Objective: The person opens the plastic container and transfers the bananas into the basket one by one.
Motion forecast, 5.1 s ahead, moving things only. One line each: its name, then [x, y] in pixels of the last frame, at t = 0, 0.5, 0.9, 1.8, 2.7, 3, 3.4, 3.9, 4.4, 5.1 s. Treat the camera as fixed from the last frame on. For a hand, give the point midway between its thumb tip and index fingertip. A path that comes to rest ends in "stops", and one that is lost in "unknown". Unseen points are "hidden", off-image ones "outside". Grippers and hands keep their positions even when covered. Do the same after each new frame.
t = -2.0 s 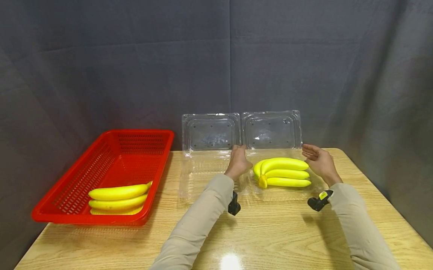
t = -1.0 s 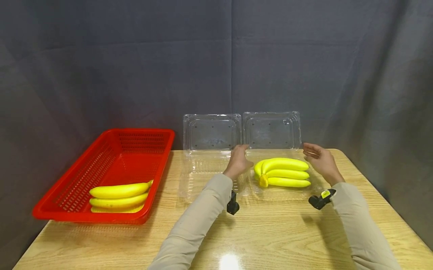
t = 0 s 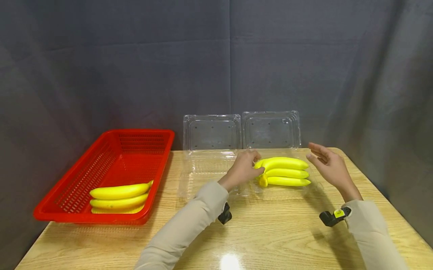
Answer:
left hand: [261, 162] [264, 172] [265, 174] [265, 178] [265, 175] [266, 172] [267, 173] [268, 175] [267, 173] [265, 174]
right hand: [304, 149] [303, 159] [305, 167] [304, 172] stops

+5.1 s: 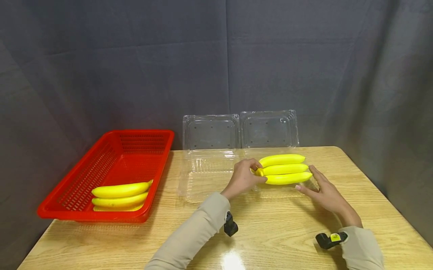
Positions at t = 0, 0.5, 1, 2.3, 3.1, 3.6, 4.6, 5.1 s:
bunch of three yellow bananas: [284, 169] [280, 165] [274, 161] [257, 161] [242, 159] [225, 158] [186, 150] [168, 148]
left hand: [263, 172] [258, 169] [251, 168] [232, 169] [217, 170] [200, 169] [163, 166] [147, 164]

